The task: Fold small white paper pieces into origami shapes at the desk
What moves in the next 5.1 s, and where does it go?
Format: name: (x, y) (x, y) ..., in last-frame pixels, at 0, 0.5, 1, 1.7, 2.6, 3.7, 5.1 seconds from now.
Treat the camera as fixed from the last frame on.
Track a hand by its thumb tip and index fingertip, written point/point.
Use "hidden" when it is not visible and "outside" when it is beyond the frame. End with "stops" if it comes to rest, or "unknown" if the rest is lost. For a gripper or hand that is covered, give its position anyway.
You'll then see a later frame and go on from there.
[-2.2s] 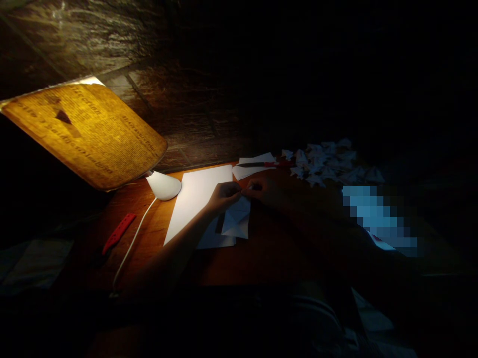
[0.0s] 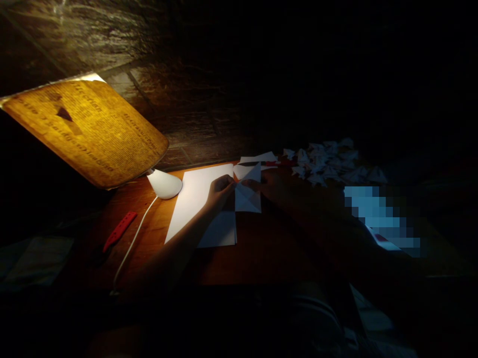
small creased white origami paper: (248, 190) (249, 194) (248, 194) (247, 193) (246, 192) (244, 204) (250, 204)
left hand: (239, 183)/(232, 188) (242, 186)/(234, 191) (245, 188)/(239, 192) (244, 187)/(234, 193) (240, 185)/(230, 192) (242, 186)/(233, 194) (244, 192)/(235, 199)
right hand: (241, 182)/(250, 186) (240, 187)/(246, 188) (240, 187)/(245, 189) (240, 186)/(247, 190) (242, 182)/(255, 189) (241, 195)/(249, 198) (255, 168)/(265, 181)

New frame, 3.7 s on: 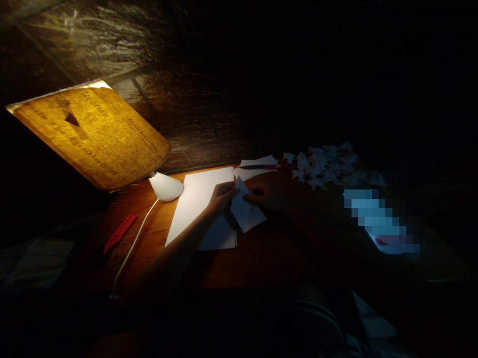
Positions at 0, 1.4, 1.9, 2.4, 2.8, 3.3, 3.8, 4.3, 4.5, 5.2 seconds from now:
small creased white origami paper: (245, 207) (250, 207) (247, 190) (254, 195) (245, 199) (249, 196) (249, 201) (247, 199) (248, 200) (245, 206)
left hand: (242, 189)/(233, 197) (245, 195)/(236, 202) (239, 182)/(233, 192) (250, 196)/(244, 197) (247, 194)/(245, 189) (242, 190)/(241, 191) (245, 191)/(243, 194) (238, 185)/(237, 190) (237, 186)/(239, 191) (237, 183)/(234, 193)
right hand: (241, 198)/(250, 201) (255, 171)/(265, 184) (248, 181)/(252, 183) (248, 187)/(251, 188) (246, 193)/(250, 188) (247, 190)/(248, 186) (246, 187)/(250, 183) (245, 190)/(244, 187) (245, 191)/(248, 182) (242, 192)/(250, 197)

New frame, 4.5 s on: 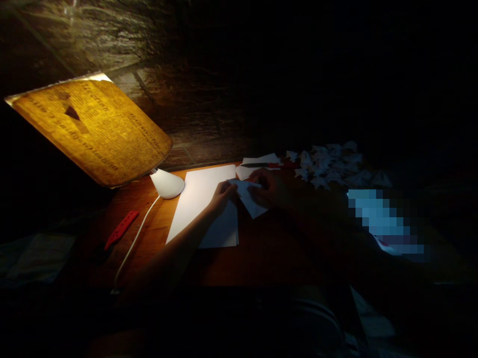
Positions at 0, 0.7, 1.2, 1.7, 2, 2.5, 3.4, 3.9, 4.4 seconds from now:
small creased white origami paper: (250, 198) (247, 204) (249, 210) (249, 209) (242, 204) (246, 191) (241, 201) (244, 196) (246, 203)
left hand: (239, 184)/(241, 189) (240, 181)/(236, 191) (243, 185)/(237, 195) (247, 188)/(240, 194) (232, 174)/(225, 188) (230, 174)/(234, 174) (244, 184)/(238, 185) (246, 186)/(241, 186) (246, 188)/(242, 189)
right hand: (247, 189)/(250, 181) (244, 190)/(252, 195) (244, 196)/(251, 198) (244, 194)/(253, 197) (245, 191)/(250, 195) (248, 183)/(250, 189) (241, 197)/(251, 198) (243, 188)/(252, 194) (245, 190)/(248, 189)

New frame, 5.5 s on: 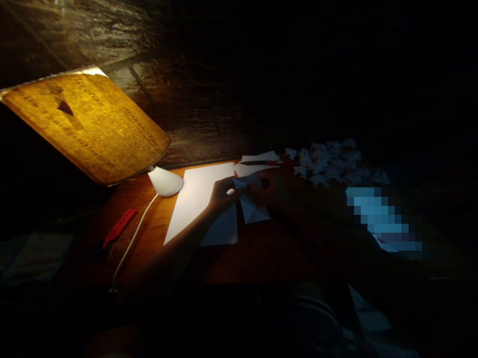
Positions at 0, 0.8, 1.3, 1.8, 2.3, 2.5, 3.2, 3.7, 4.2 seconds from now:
small creased white origami paper: (252, 200) (255, 198) (252, 196) (247, 183) (248, 179) (247, 180) (246, 178) (246, 186) (248, 195)
left hand: (246, 189)/(243, 189) (247, 195)/(241, 195) (244, 191)/(240, 193) (242, 181)/(235, 186) (242, 181)/(233, 178) (241, 181)/(234, 180) (239, 180)/(239, 177) (239, 179)/(238, 180) (247, 187)/(241, 190)
right hand: (250, 186)/(253, 187) (255, 187)/(260, 188) (254, 185)/(260, 187) (250, 177)/(257, 184) (254, 175)/(264, 170) (255, 175)/(261, 177) (253, 179)/(249, 174) (253, 178)/(252, 179) (247, 186)/(250, 186)

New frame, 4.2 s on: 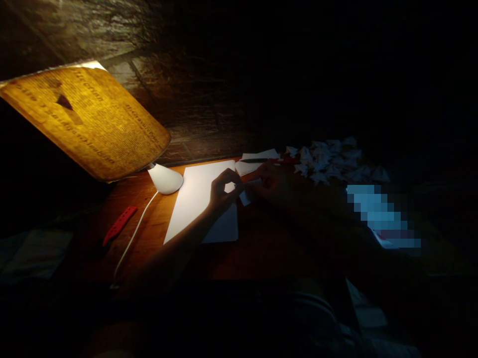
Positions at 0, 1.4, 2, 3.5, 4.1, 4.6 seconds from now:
small creased white origami paper: (249, 192) (251, 195) (252, 195) (244, 180) (250, 182) (249, 184)
left hand: (248, 185)/(242, 187) (244, 181)/(238, 189) (243, 181)/(233, 189) (236, 175)/(232, 175) (241, 178)/(239, 183) (245, 190)/(238, 194)
right hand: (248, 184)/(251, 184) (251, 177)/(257, 185) (252, 176)/(258, 185) (255, 180)/(258, 179) (256, 186)/(261, 188) (254, 184)/(260, 189)

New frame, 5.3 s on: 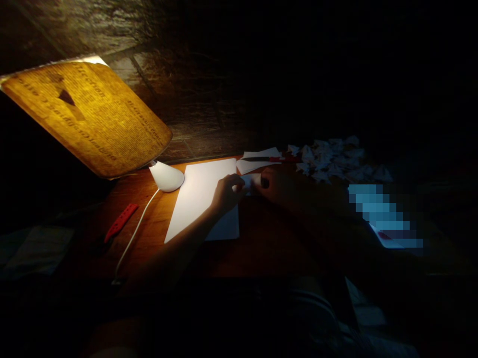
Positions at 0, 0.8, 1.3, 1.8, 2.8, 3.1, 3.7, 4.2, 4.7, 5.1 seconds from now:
left hand: (247, 188)/(243, 191) (244, 191)/(247, 195) (246, 192)/(245, 192) (247, 193)/(249, 191) (248, 195)/(250, 191) (246, 194)/(251, 185) (244, 194)/(252, 190) (248, 196)/(255, 189) (252, 198)/(254, 191) (252, 199)/(253, 192)
right hand: (255, 184)/(259, 186) (258, 187)/(255, 191) (261, 191)/(256, 190) (258, 190)/(257, 191) (261, 192)/(260, 192) (260, 193)/(258, 191) (256, 190)/(255, 190) (260, 192)/(256, 190) (260, 194)/(256, 192) (259, 196)/(258, 192)

